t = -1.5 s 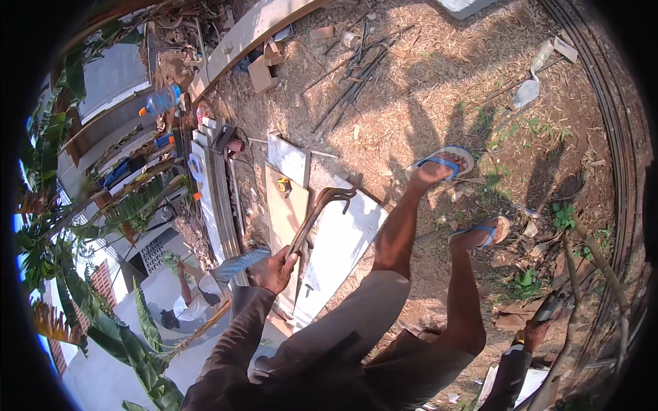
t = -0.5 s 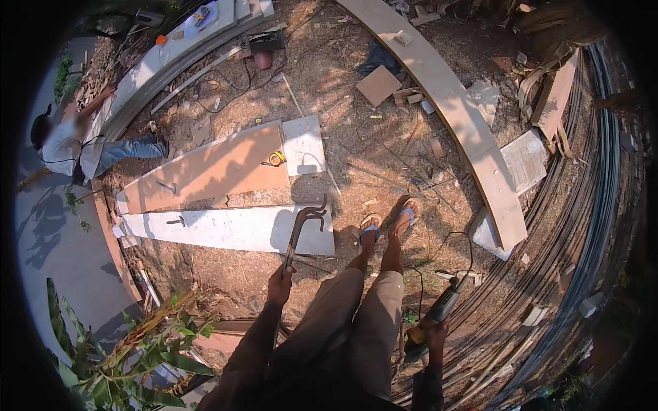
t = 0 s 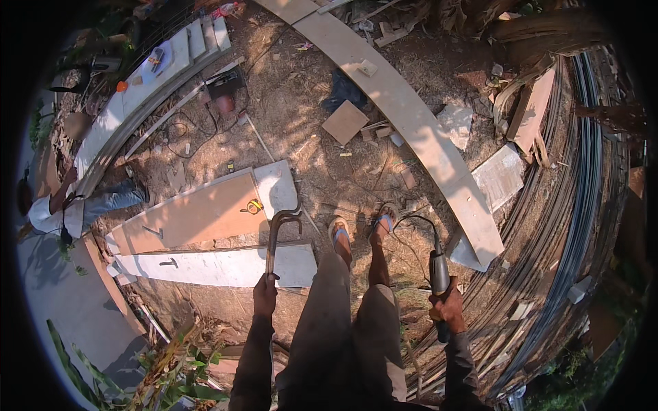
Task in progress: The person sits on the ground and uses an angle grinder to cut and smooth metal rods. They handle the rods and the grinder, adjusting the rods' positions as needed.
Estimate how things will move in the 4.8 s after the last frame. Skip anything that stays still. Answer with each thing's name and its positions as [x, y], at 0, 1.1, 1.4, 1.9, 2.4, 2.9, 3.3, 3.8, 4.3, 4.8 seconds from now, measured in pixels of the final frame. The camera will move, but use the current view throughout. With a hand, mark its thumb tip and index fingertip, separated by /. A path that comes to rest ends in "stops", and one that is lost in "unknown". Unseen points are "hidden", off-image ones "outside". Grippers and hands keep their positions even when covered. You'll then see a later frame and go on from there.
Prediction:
yellow and grey angle grinder: [440, 288] [450, 151] [444, 147] [439, 145] [436, 139] [441, 137] stops
bunch of bent metal rods: [272, 245] [317, 49] [318, 43] [332, 58] [339, 50] [306, 77] stops
left hand: [272, 275]/[277, 280] [308, 66]/[300, 74] [310, 58]/[303, 64] [319, 65]/[318, 72] [306, 51]/[303, 54] [262, 107]/[256, 109] [237, 137]/[228, 141] [242, 128]/[239, 131] [239, 136]/[238, 139] [245, 151]/[247, 153]
right hand: [433, 298]/[448, 281] [452, 164]/[458, 155] [441, 160]/[450, 150] [436, 152]/[442, 140] [436, 152]/[445, 139] [439, 145]/[448, 136] [438, 142]/[446, 132] [438, 142]/[445, 129] stops

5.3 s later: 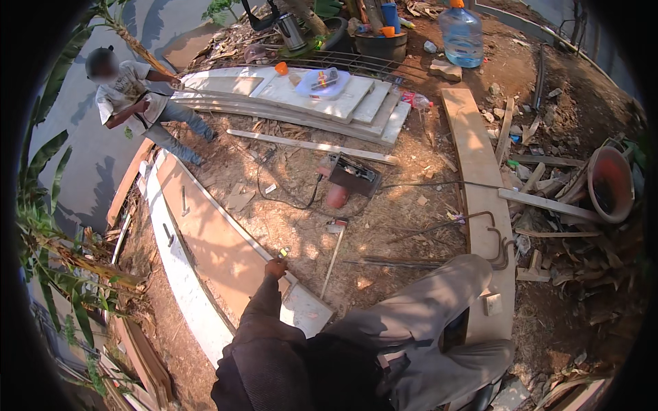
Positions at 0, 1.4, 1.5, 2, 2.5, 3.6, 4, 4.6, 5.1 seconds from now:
yellow and grey angle grinder: [483, 397] hidden hidden hidden [479, 407] outside stops
white power strip with cord: hidden hidden hidden [178, 255] [224, 273] [449, 348] [583, 318] [480, 338] [486, 344]
left hand: [286, 260]/[286, 263] [210, 185]/[203, 193] [207, 171]/[199, 178] [192, 149]/[182, 183] [121, 254]/[123, 232] [563, 287]/[570, 283] [544, 328]/[546, 330] [408, 306]/[421, 314] [485, 350]/[494, 341]
right hand: [469, 409]/[485, 405] [481, 392]/[495, 387] [481, 391]/[495, 387] [479, 394]/[492, 389] [472, 410]/[483, 407] [465, 406]/[482, 402] [464, 406]/[480, 405] outside/[480, 405] [473, 399]/[482, 401]

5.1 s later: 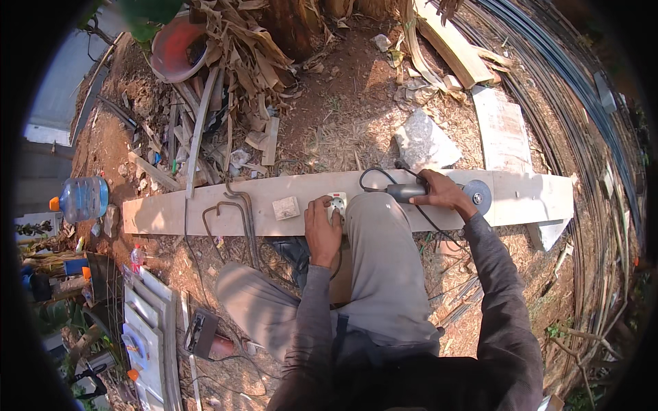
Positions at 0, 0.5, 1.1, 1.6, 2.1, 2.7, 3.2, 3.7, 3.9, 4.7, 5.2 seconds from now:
yellow and grey angle grinder: [437, 193] [443, 196] [438, 142] [174, 204] [178, 254] [176, 250] [183, 245] [207, 208] [251, 182] [324, 162] [319, 154]
white power strip with cord: [336, 206] [338, 207] [338, 207] [338, 207] [338, 207] [334, 213] [335, 212] [443, 233] [468, 296] stops
left hand: [340, 211]/[330, 201] [434, 209]/[435, 190] [431, 173]/[428, 140] [174, 199]/[169, 178] [179, 250]/[174, 229] [185, 247]/[180, 229] [190, 241]/[185, 224] [223, 208]/[216, 191] [268, 185]/[262, 168] [268, 228]/[244, 233] [257, 232]/[248, 231]
right hand: [414, 200]/[421, 181] [506, 149]/[500, 146] [488, 169]/[478, 165] [391, 195]/[396, 201] [354, 208]/[350, 200] [350, 203]/[345, 200] [346, 211]/[347, 202] [460, 223]/[462, 226] [480, 260]/[484, 254] [318, 198]/[323, 168] [311, 186]/[318, 159]

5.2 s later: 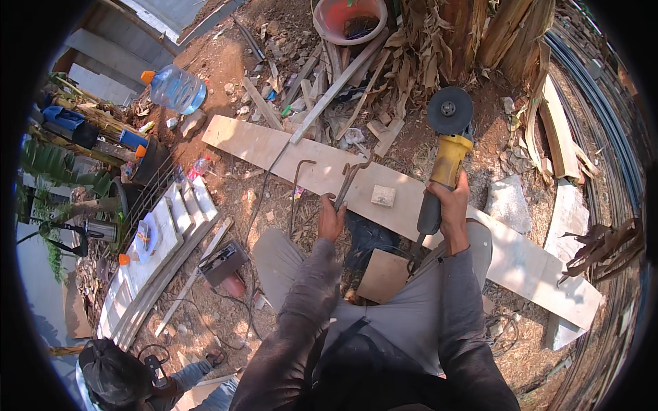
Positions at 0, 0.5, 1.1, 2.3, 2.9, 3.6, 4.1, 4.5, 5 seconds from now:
yellow and grey angle grinder: [446, 164] [438, 164] [448, 160] [594, 322] [555, 272] [548, 255] [528, 261] [520, 263] [512, 266]
bunch of bent metal rods: [341, 190] [336, 207] [352, 199] stops
hooked metal rod: hidden [320, 177] [339, 175] [455, 203] [383, 173] [413, 177] [441, 217] [434, 214] [436, 214]
left hand: [342, 204]/[334, 198] [321, 193]/[317, 196] [338, 178]/[338, 193] [444, 164]/[455, 180] [360, 110]/[374, 129] [416, 148]/[418, 172] [447, 192]/[446, 213] [438, 213]/[433, 223] [442, 209]/[446, 216]
right hand: [430, 185]/[442, 168] [423, 182]/[434, 167] [431, 184]/[450, 162] [578, 346]/[607, 317] [541, 296]/[557, 271] [531, 278]/[549, 255] [511, 283]/[530, 260] [503, 284]/[521, 263] [494, 287]/[513, 266]

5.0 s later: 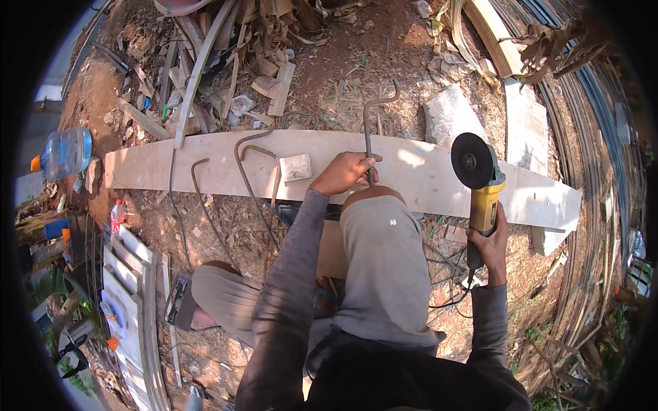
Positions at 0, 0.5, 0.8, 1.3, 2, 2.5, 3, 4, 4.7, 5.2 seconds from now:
yellow and grey angle grinder: [483, 200] [500, 185] [487, 183] [482, 201] [472, 174] [479, 174] [489, 180] [492, 157] [443, 167] [421, 153]
hooked metal rod: [369, 159] [364, 165] [380, 174] [384, 173] [383, 174] [383, 174] [383, 174] [384, 194] [365, 192] [362, 187]
left hand: [374, 157]/[381, 161] [341, 105]/[346, 127] [378, 150]/[379, 163] [371, 192]/[363, 189] [439, 253]/[432, 228] [437, 247]/[434, 217] [444, 245]/[436, 225] [377, 233]/[367, 232] [367, 218]/[374, 229] [363, 218]/[375, 235]
right hand: [468, 231]/[484, 199] [486, 221]/[499, 199] [475, 222]/[488, 197] [468, 227]/[481, 202] [460, 190]/[466, 169] [470, 171]/[472, 166] [475, 181]/[486, 172] [477, 173]/[490, 144] [432, 190]/[445, 169] [411, 179]/[424, 154]

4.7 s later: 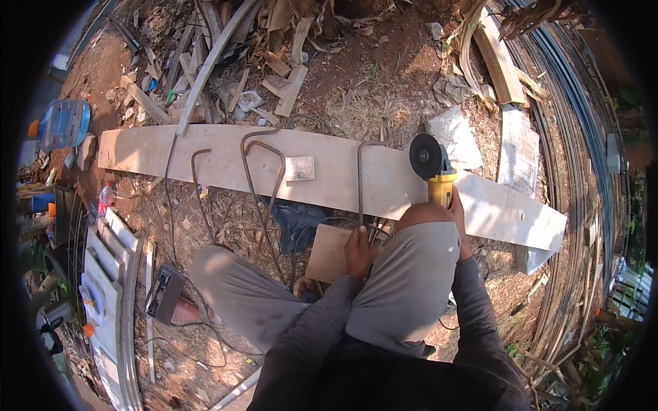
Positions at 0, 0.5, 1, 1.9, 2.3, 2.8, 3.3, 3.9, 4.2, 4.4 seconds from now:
yellow and grey angle grinder: [439, 183] [420, 168] [417, 164] [411, 162] [409, 159] [412, 157] stops
hooked metal rod: [361, 200] [359, 196] [363, 195] [368, 192] stops
left hand: [362, 226]/[367, 236] [358, 225]/[368, 243] [361, 225]/[371, 235] [365, 223]/[376, 237] stops
right hand: [428, 204]/[440, 184] [409, 192]/[423, 169] [410, 191]/[424, 166] [406, 189]/[419, 165] [403, 188]/[416, 162] [404, 185]/[418, 163] [412, 184]/[419, 163] [409, 186]/[420, 164] [407, 183]/[425, 157] [407, 184]/[421, 159]

